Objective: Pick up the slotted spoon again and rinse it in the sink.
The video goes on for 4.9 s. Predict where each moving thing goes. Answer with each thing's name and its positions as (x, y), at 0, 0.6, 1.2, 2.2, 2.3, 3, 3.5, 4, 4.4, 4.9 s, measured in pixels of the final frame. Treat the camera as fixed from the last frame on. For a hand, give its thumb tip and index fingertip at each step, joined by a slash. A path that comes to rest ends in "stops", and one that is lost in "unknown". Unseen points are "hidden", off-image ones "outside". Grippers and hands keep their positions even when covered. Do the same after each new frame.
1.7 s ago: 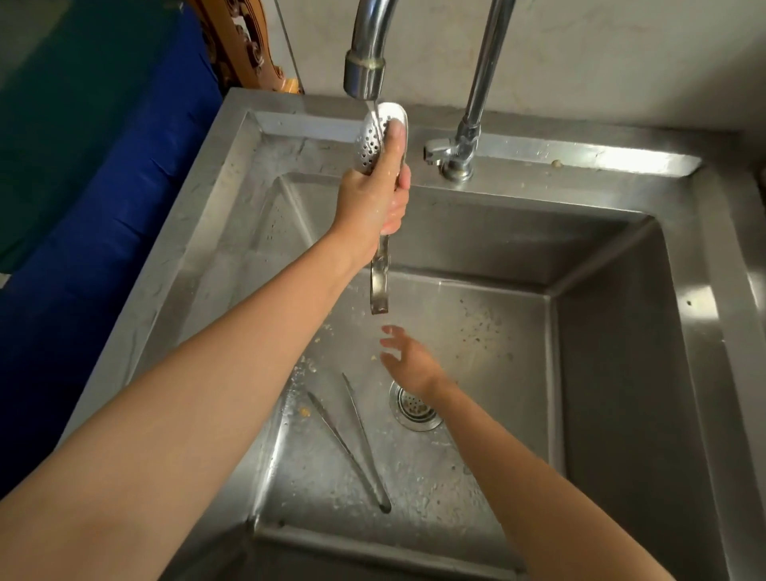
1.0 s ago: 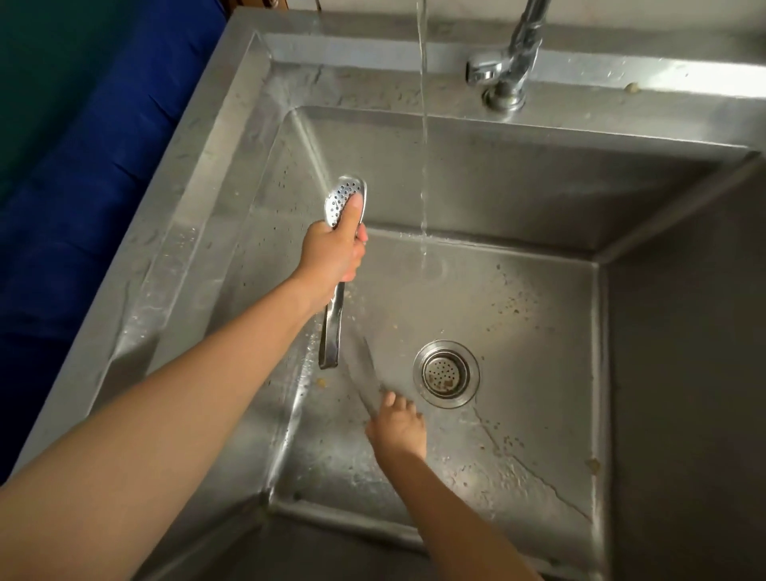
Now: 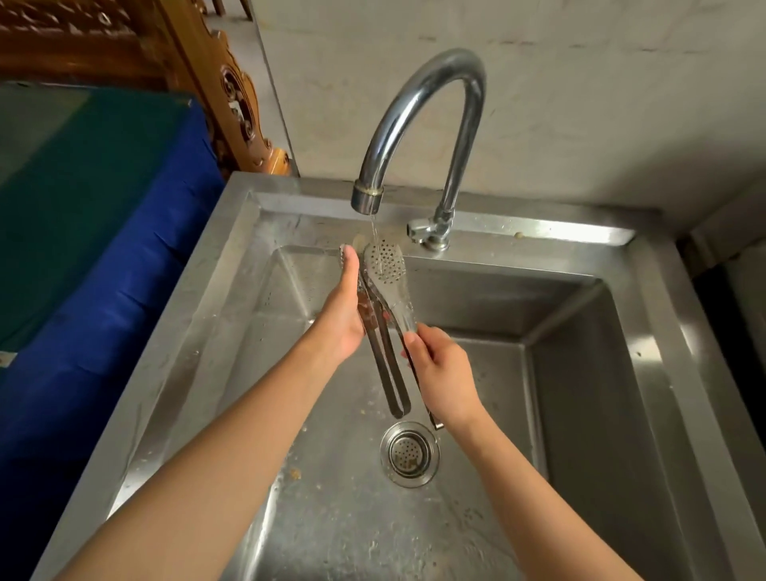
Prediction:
perforated steel tongs: (378, 333) (374, 341) (375, 341) (376, 313) (383, 324) (392, 325) (398, 336) (392, 329) (326, 282) (297, 295)
perforated steel tongs: (405, 326) (414, 338) (416, 341) (394, 325) (396, 336) (405, 339) (413, 348) (409, 339) (329, 277) (286, 287)
left hand: (352, 244)/(397, 263) (360, 287)/(364, 283) (356, 285)/(359, 286) (395, 287)/(391, 278) (394, 282)/(396, 266) (382, 219)/(404, 234) (377, 221)/(396, 234) (391, 224)/(397, 231) (222, 240)/(246, 247) (189, 325)/(238, 307)
right hand: (410, 332)/(411, 358) (428, 322)/(399, 338) (411, 341)/(410, 364) (384, 364)/(400, 347) (385, 376)/(404, 371) (386, 361)/(406, 378) (397, 368)/(397, 385) (391, 360)/(401, 376) (379, 266)/(380, 268) (341, 204)/(331, 238)

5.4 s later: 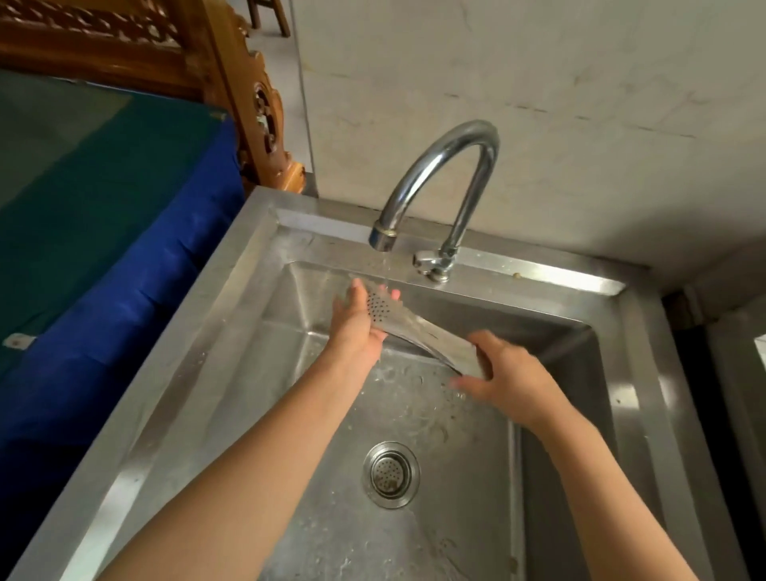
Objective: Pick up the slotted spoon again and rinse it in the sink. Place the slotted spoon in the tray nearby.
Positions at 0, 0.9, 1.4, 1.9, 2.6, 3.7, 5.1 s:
perforated steel tongs: (425, 339) (473, 378) (515, 411) (554, 399) (724, 318) hidden outside
perforated steel tongs: (429, 334) (477, 378) (532, 412) (609, 416) hidden hidden hidden
left hand: (360, 279)/(366, 280) (425, 257)/(417, 280) (428, 277)/(431, 280) (435, 293)/(434, 311) outside unknown
right hand: (450, 381)/(466, 355) (450, 421)/(463, 462) (483, 451)/(489, 482) (518, 439)/(524, 474) outside unknown

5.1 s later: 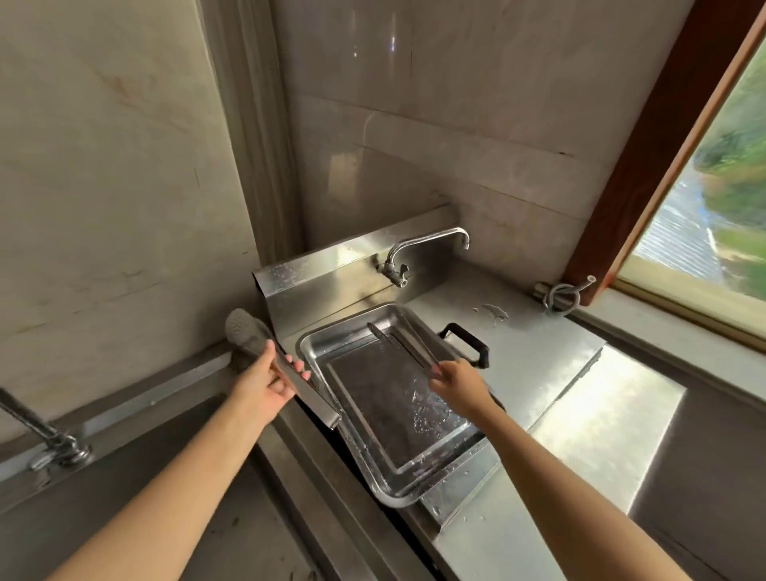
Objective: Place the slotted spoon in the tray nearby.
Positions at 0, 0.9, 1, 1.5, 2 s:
perforated steel tongs: (285, 370) (341, 409) (351, 403) (375, 362) (384, 407)
perforated steel tongs: (416, 353) (430, 373) stops
left hand: (279, 342)/(289, 357) (326, 374)/(333, 386) (337, 370)/(340, 379) (350, 353)/(357, 353) (340, 422)/(323, 404)
right hand: (435, 384)/(445, 389) (426, 386)/(441, 376) (402, 377)/(409, 379) (393, 385)/(401, 401) (393, 410)/(405, 424)

